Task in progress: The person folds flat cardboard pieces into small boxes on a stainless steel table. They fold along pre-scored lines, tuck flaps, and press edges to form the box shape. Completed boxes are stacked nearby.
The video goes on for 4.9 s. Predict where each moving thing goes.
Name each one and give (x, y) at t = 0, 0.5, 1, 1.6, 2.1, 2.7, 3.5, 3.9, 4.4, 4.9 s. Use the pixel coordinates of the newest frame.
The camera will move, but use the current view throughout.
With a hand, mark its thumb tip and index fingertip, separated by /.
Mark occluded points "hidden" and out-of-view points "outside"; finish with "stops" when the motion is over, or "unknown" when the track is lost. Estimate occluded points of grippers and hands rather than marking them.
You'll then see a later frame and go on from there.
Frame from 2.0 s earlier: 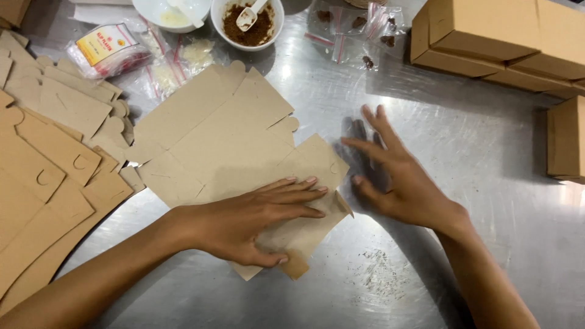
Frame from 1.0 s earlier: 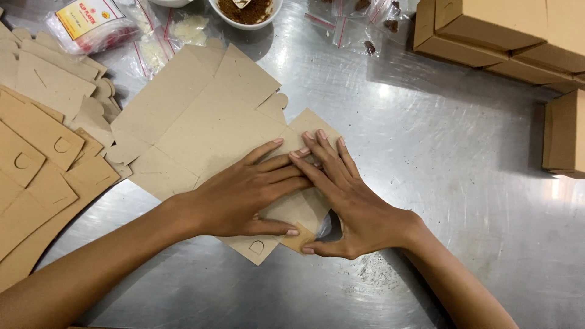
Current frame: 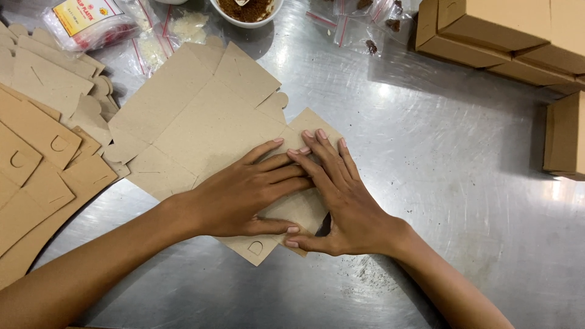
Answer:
right hand: (285, 242)/(290, 151) (296, 258)/(291, 153) (286, 244)/(290, 151) (285, 243)/(291, 151) (296, 264)/(288, 153) (284, 245)/(290, 152) (295, 260)/(288, 152) (288, 253)/(291, 150) (284, 246)/(289, 151) (297, 260)/(289, 152)

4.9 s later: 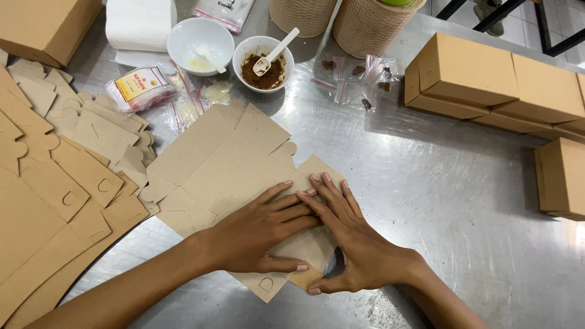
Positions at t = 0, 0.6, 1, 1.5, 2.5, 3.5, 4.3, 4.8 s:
flat die-cut cardboard box blank: (247, 193) (246, 192) (247, 191) (253, 196) (260, 197) (264, 199) (256, 197) (259, 195)
left hand: (308, 271)/(324, 221) (309, 268)/(324, 220) (309, 268)/(327, 228) (316, 297)/(315, 290) (317, 303)/(332, 299) (322, 281)/(350, 231) (314, 263)/(334, 227) (315, 258)/(335, 226)
right hand: (305, 295)/(297, 193) (291, 281)/(299, 191) (293, 280)/(300, 191) (356, 216)/(349, 202) (355, 209)/(352, 198) (344, 221)/(340, 203) (345, 213)/(346, 214) (345, 215)/(347, 212)

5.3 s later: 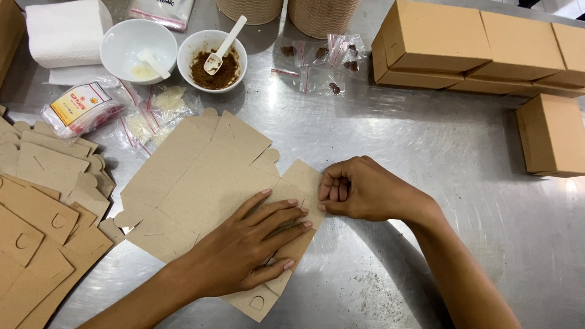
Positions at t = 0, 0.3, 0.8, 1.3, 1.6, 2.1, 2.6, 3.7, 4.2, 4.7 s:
right hand: (321, 209)/(324, 206) (310, 204)/(326, 204) (310, 205)/(324, 204) (322, 212)/(324, 207) (323, 211)/(323, 207) (308, 207)/(324, 205) (308, 207)/(324, 206) (310, 209)/(321, 203) (315, 210)/(321, 204) (325, 215)/(324, 203)

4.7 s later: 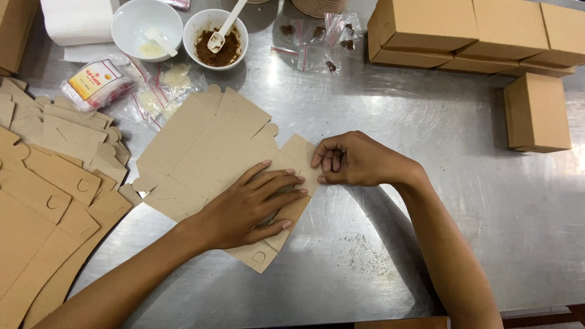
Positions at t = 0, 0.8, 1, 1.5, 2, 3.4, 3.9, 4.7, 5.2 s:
left hand: (291, 224)/(303, 196) (291, 224)/(303, 195) (289, 230)/(302, 197) (267, 230)/(295, 198) (272, 226)/(295, 195) (277, 219)/(290, 195) (277, 219)/(290, 196) (277, 220)/(290, 195) (277, 219)/(287, 199)
right hand: (321, 183)/(320, 172) (305, 172)/(316, 168) (306, 171)/(315, 168) (324, 182)/(318, 170) (277, 224)/(258, 162) (267, 248)/(260, 155) (264, 241)/(262, 152) stops

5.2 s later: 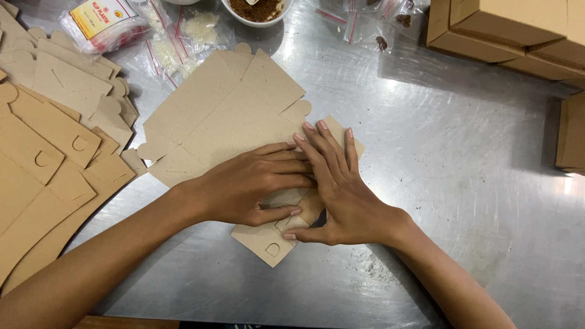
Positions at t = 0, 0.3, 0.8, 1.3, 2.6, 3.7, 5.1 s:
left hand: (302, 215)/(314, 192) (302, 215)/(316, 189) (302, 214)/(317, 190) (302, 215)/(321, 189) (301, 215)/(320, 189) (302, 213)/(317, 190) (308, 223)/(329, 171)
right hand: (283, 237)/(295, 136) (279, 230)/(294, 137) (280, 232)/(295, 136) (287, 247)/(297, 134) (288, 245)/(306, 130) (280, 230)/(301, 133) (326, 208)/(327, 119)

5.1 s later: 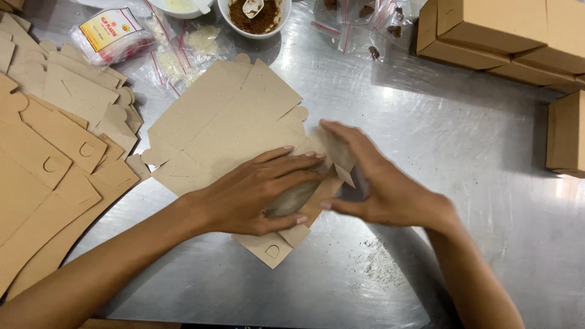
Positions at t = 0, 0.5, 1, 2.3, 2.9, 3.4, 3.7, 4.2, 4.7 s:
flat die-cut cardboard box blank: (251, 160) (255, 163) (257, 168) (259, 165) (260, 166) (260, 166) (261, 166) (262, 167) (272, 162)
left hand: (305, 223)/(325, 174) (321, 253)/(333, 199) (316, 261)/(339, 206) (316, 274)/(341, 211) (326, 286)/(345, 216) (322, 284)/(345, 217) (323, 286)/(347, 217) (322, 286)/(345, 216) (307, 307)/(344, 239)
right hand: (322, 209)/(322, 124) (368, 180)/(356, 173) (363, 172)/(354, 146) (350, 179)/(354, 152) (344, 172)/(341, 148) (347, 164)/(345, 147) (349, 157)/(346, 147) (347, 159)/(344, 166) (349, 190)/(332, 173)

